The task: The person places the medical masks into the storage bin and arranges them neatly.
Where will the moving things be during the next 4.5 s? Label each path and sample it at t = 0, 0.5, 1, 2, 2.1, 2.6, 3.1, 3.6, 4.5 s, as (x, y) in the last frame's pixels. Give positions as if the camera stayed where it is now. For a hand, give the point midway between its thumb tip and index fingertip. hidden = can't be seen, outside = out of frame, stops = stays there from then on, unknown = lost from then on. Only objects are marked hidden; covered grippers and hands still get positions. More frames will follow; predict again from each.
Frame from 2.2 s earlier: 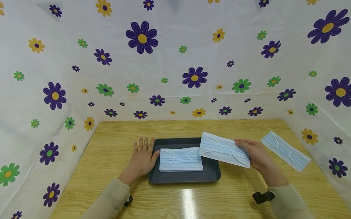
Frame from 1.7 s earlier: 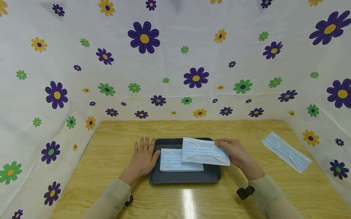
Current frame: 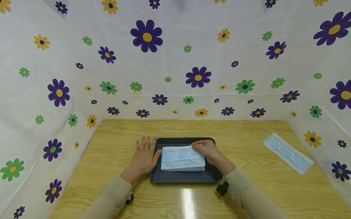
right hand: (192, 146) (191, 146) (191, 145) (198, 143) (199, 143) (208, 141) (232, 140) (256, 144) (293, 147)

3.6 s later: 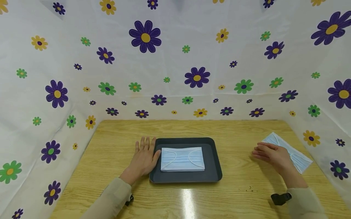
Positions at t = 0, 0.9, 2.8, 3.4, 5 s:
light blue medical mask: (287, 152) (287, 152) (281, 152) (275, 149) (260, 144)
right hand: (255, 143) (292, 146) (296, 155) (293, 148) (273, 142)

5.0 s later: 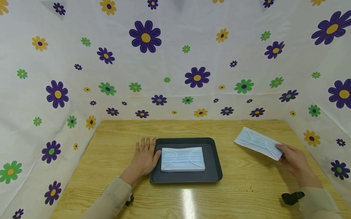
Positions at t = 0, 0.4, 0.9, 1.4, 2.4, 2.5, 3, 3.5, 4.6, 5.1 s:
light blue medical mask: (260, 144) (254, 141) (242, 138) (220, 142) (194, 152) (191, 153) (185, 155) stops
right hand: (273, 142) (266, 140) (255, 137) (232, 136) (204, 143) (202, 144) (195, 144) stops

